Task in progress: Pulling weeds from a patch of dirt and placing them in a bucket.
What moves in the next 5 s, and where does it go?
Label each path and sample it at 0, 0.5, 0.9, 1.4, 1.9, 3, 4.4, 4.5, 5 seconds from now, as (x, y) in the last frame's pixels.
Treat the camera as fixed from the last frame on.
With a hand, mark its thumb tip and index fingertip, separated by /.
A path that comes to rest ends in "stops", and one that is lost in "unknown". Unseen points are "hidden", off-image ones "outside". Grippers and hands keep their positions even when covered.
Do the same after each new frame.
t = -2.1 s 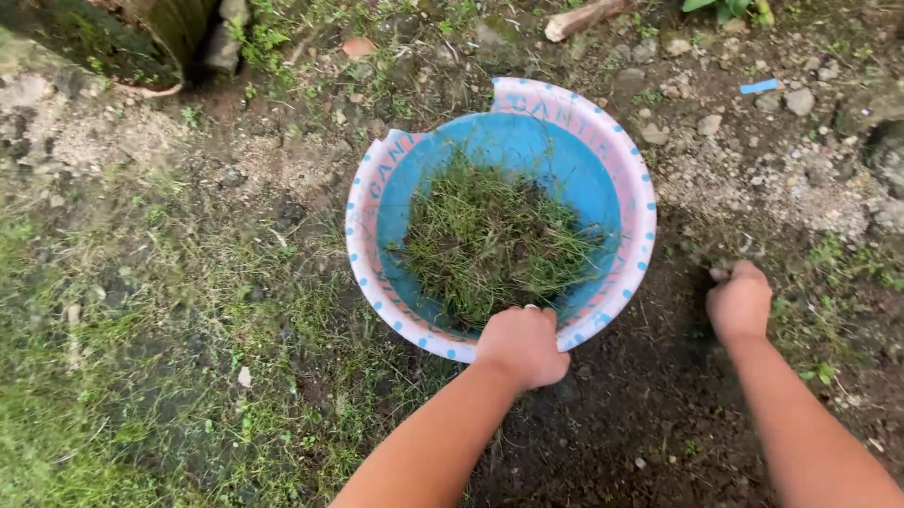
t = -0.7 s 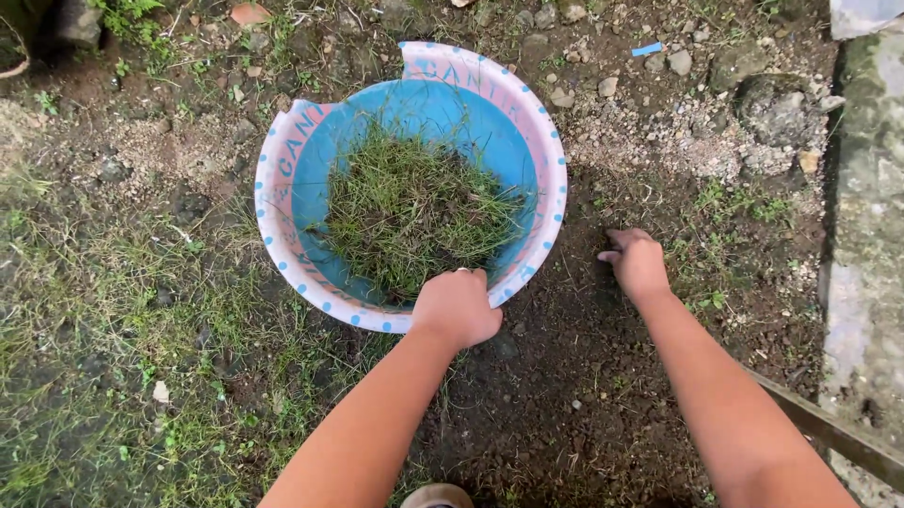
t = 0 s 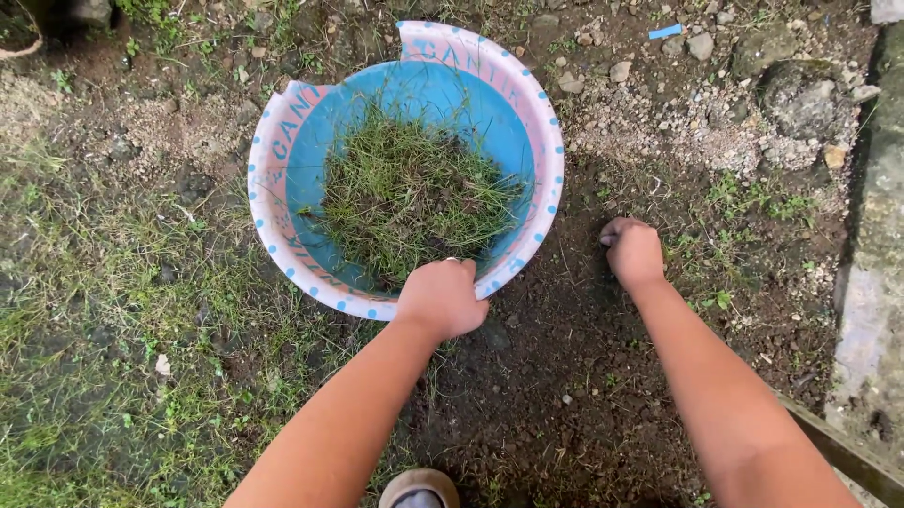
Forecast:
right hand: (613, 239)/(607, 236) (612, 238)/(611, 234) (602, 246)/(598, 241) (618, 225)/(617, 222) (557, 214)/(550, 205) (575, 277)/(573, 276) (571, 314)/(571, 305) (571, 317)/(570, 305) (565, 330)/(567, 314)

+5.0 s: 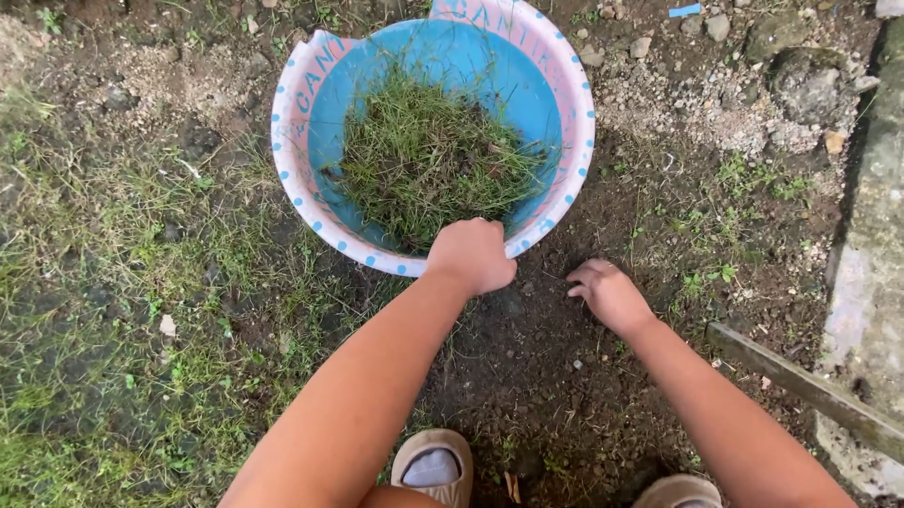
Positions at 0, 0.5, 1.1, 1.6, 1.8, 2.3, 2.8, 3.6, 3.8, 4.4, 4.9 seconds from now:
right hand: (569, 298)/(572, 282) (579, 282)/(577, 280) (569, 272)/(572, 272) (558, 273)/(558, 262) (559, 267)/(559, 265) (610, 192)/(610, 189) (584, 220)/(581, 210) (565, 222)/(565, 218) (556, 228)/(548, 214) (560, 212)/(550, 209) (550, 189)/(539, 179)

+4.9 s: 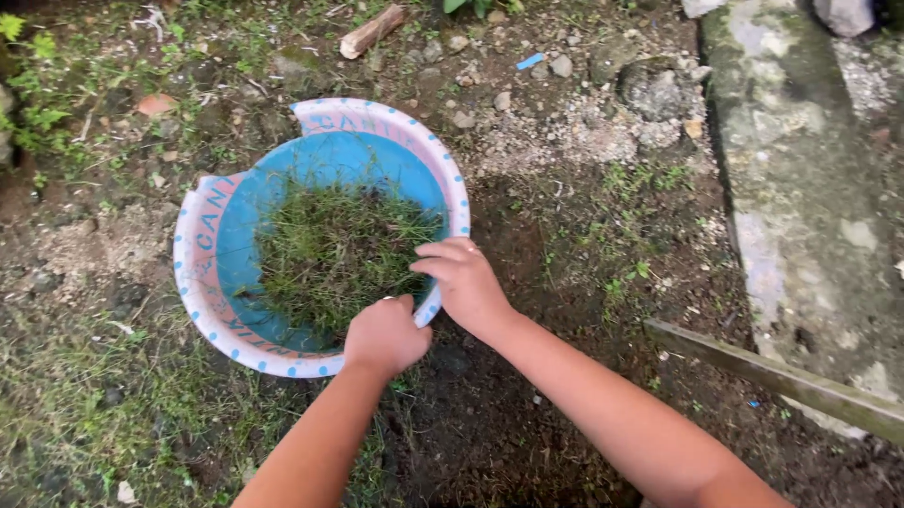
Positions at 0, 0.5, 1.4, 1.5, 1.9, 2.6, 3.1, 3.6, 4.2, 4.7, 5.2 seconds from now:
left hand: (421, 332)/(407, 324) (420, 335)/(403, 326) (415, 338)/(400, 327) (414, 337)/(400, 327) (414, 338)/(397, 326) (410, 342)/(394, 328) (407, 338)/(392, 327) stops
right hand: (441, 265)/(427, 261) (547, 264)/(563, 260) (542, 237)/(553, 227) (534, 229)/(545, 219) (538, 217)/(536, 216) (520, 209)/(517, 196) (517, 206)/(522, 206) (544, 185)/(542, 185) (504, 191)/(505, 183) (517, 182)/(515, 180) (517, 202)/(522, 186)

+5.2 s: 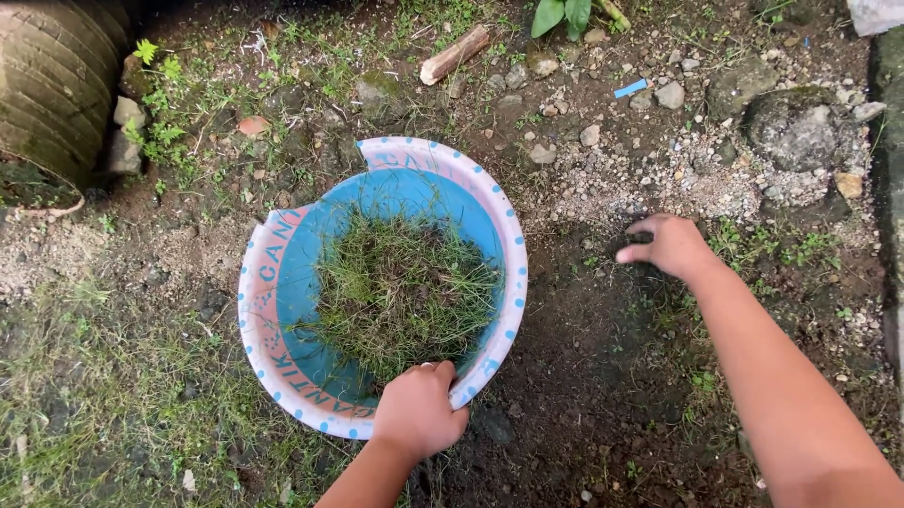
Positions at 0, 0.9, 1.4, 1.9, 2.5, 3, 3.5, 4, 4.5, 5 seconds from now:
blue basin with pink polka-dot rim: (383, 288) (383, 287) (386, 286) (395, 280) (398, 298) stops
left hand: (456, 408)/(444, 391) (460, 407)/(447, 388) (461, 408)/(446, 384) (485, 402)/(474, 353) (533, 367)/(516, 298) (560, 341)/(529, 266) (548, 348)/(529, 278) (558, 362)/(531, 294) stops
right hand: (620, 252)/(629, 231) (646, 226)/(646, 226) (615, 237)/(617, 233) (636, 192)/(631, 188) (667, 290)/(668, 271) (708, 402)/(732, 368) (727, 385)/(728, 380) (747, 406)/(764, 388) (747, 385)/(749, 382) (779, 389)/(780, 383)

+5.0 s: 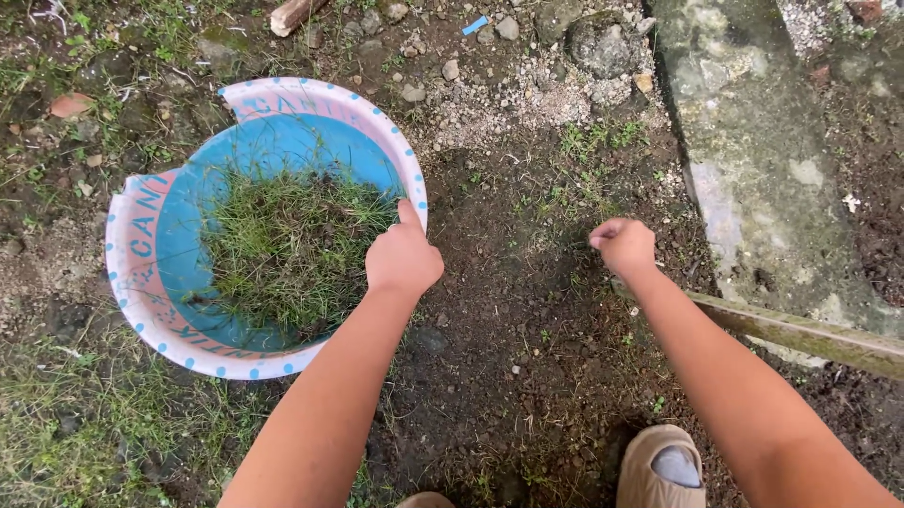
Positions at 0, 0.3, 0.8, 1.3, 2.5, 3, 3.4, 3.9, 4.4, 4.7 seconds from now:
right hand: (592, 242)/(591, 238) (574, 273)/(583, 250) (580, 252)/(584, 251) (603, 234)/(605, 231) (571, 243)/(569, 245) (490, 182)/(485, 174) (490, 225)/(485, 207) (573, 317)/(570, 309) (593, 295)/(593, 271) (573, 284)/(573, 271)

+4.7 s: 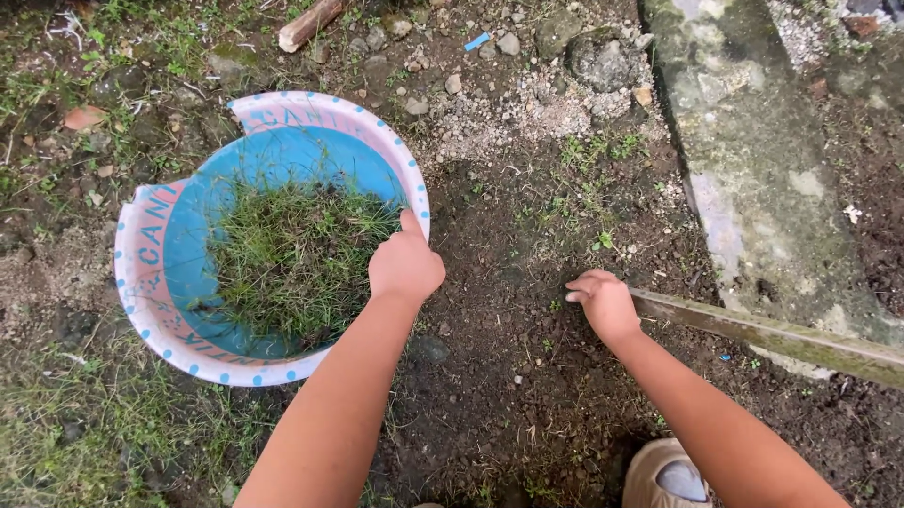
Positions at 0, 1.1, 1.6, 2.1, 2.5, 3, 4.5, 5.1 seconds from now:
left hand: (427, 257)/(400, 214) (428, 261)/(396, 217) (428, 261)/(398, 219) (426, 263)/(398, 221) (422, 264)/(395, 223) (427, 266)/(402, 225) (422, 297)/(392, 258) (421, 298)/(398, 266)
right hand: (568, 297)/(568, 284) (553, 292)/(551, 284) (532, 303)/(532, 288) (517, 275)/(521, 275) (508, 263)/(508, 265) (469, 176)/(464, 169) (574, 321)/(571, 326) (537, 354)/(539, 350)

